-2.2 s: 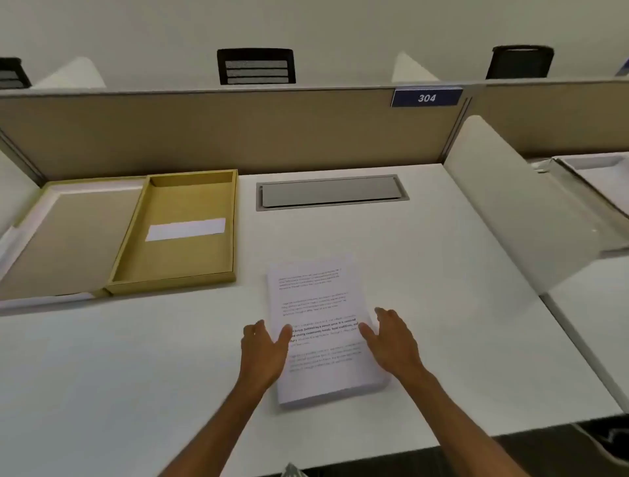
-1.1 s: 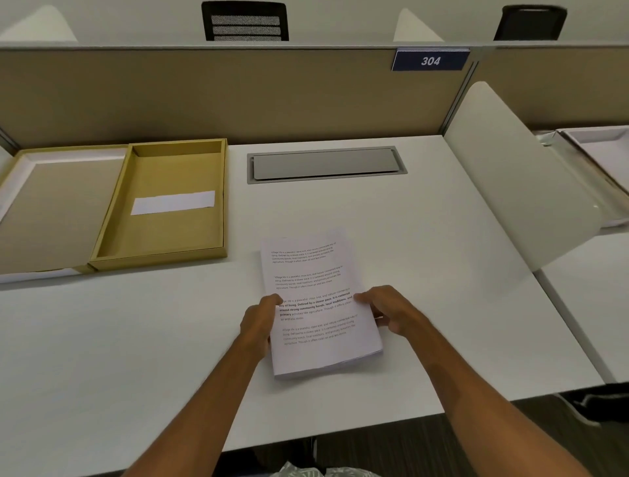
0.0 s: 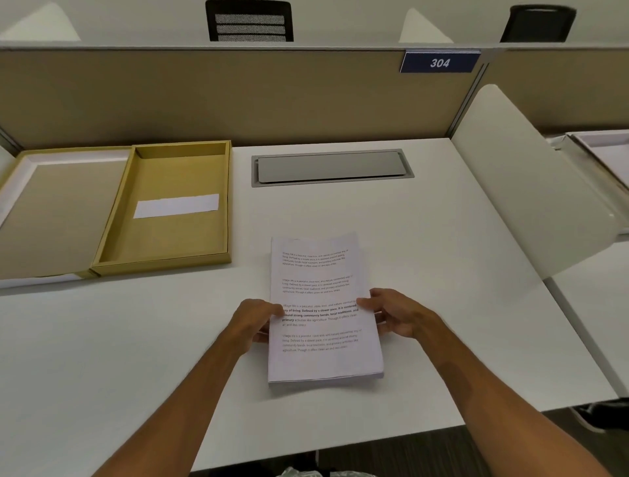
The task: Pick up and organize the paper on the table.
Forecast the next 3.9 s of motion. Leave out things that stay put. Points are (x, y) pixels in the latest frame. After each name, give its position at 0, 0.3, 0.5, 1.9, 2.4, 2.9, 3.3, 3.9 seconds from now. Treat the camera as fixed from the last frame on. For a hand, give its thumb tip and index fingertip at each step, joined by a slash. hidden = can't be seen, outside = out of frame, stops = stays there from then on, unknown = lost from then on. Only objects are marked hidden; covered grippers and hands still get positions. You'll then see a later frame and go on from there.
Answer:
stack of printed white paper: (320, 306) (319, 295) (323, 265) (315, 273) (314, 272) (318, 271) (313, 267) (311, 268)
left hand: (283, 313)/(279, 312) (283, 303)/(280, 301) (277, 300)/(275, 284) (264, 312)/(265, 284) (277, 273)/(253, 242) (238, 228)/(250, 240) (235, 227)/(253, 245) (262, 277)/(251, 260)
right hand: (358, 303)/(354, 301) (355, 293)/(353, 280) (366, 287)/(367, 261) (362, 294)/(361, 266) (364, 262)/(383, 232) (388, 228)/(377, 233) (386, 225)/(369, 226) (380, 276)/(373, 247)

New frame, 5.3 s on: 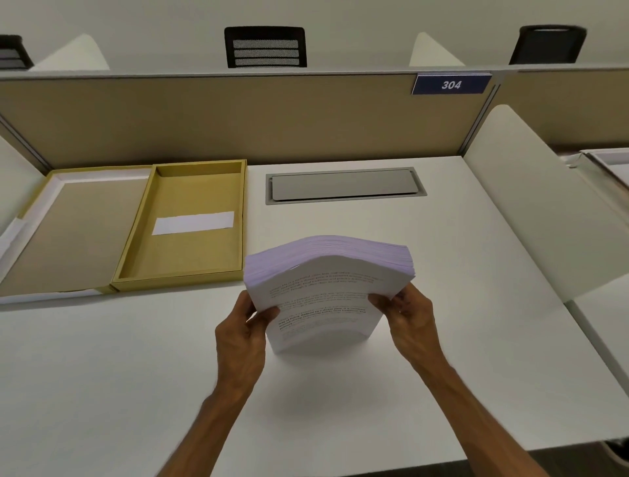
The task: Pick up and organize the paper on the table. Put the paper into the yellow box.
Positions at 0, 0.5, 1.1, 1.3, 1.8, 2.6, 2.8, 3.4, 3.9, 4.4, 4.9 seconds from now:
stack of printed white paper: (324, 293) (322, 296) (281, 277) (248, 271) (182, 215) (192, 216) (194, 216) (191, 217) (180, 212) stops
left hand: (272, 308)/(271, 284) (264, 319)/(267, 300) (225, 283)/(220, 269) (191, 268)/(189, 258) (124, 200)/(126, 200) (157, 205)/(151, 207) (158, 204)/(151, 205) (161, 205)/(154, 210) (135, 209)/(127, 201) (144, 248)/(144, 240) (157, 249)/(155, 241)
right hand: (374, 293)/(373, 272) (372, 306)/(371, 282) (332, 271)/(330, 255) (297, 258)/(297, 244) (226, 200)/(225, 200) (220, 202)/(226, 204) (220, 201)/(229, 204) (209, 197)/(218, 201) (198, 209)/(211, 198) (189, 239)/(215, 227) (199, 233)/(217, 236)

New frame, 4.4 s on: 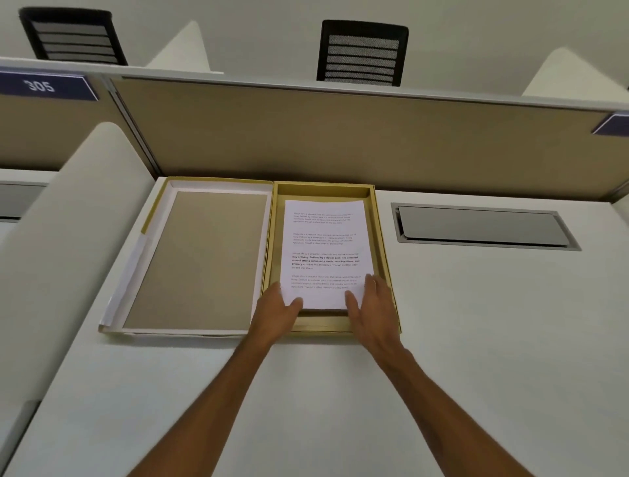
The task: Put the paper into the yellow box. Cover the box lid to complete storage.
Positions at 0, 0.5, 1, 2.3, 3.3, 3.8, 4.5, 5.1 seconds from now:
yellow box lid with white lining: (197, 256) (197, 256) (197, 256) (197, 256) (197, 256) (197, 256) (198, 256) (185, 243)
left hand: (300, 297)/(292, 283) (310, 297)/(297, 282) (304, 314)/(282, 267) (305, 310)/(281, 268) (308, 275)/(292, 261) (300, 276)/(289, 259) (236, 329)/(233, 339) (243, 331)/(215, 328)
right hand: (348, 291)/(368, 275) (353, 281)/(362, 283) (344, 228)/(353, 213) (318, 210)/(333, 198) (353, 272)/(367, 262) (347, 295)/(363, 270) (301, 372)/(311, 337) (297, 369)/(311, 335)

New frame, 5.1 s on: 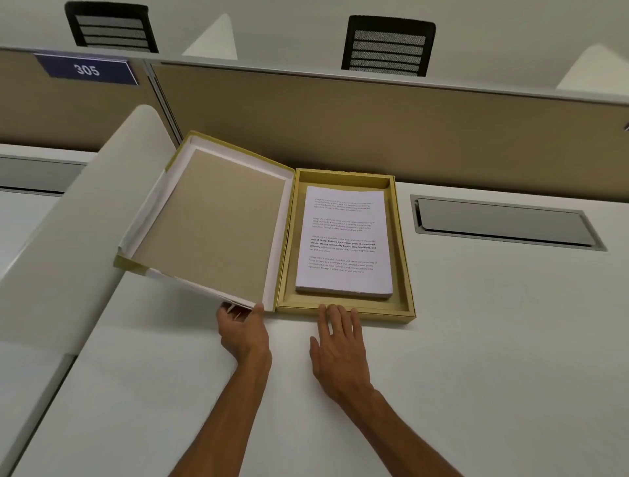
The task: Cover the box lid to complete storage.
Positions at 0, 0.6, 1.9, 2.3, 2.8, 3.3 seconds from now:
yellow box lid with white lining: (210, 222) (306, 200) (345, 238) stops
left hand: (263, 304)/(237, 300) (295, 300)/(269, 282) (315, 329)/(305, 291) (324, 345)/(309, 303) (319, 308)/(305, 295) (306, 237)/(296, 221)
right hand: (312, 345)/(327, 313) (314, 339)/(326, 311) (405, 304)/(407, 307) (413, 304)/(414, 307) (405, 308)/(423, 296) (385, 238)/(392, 227)

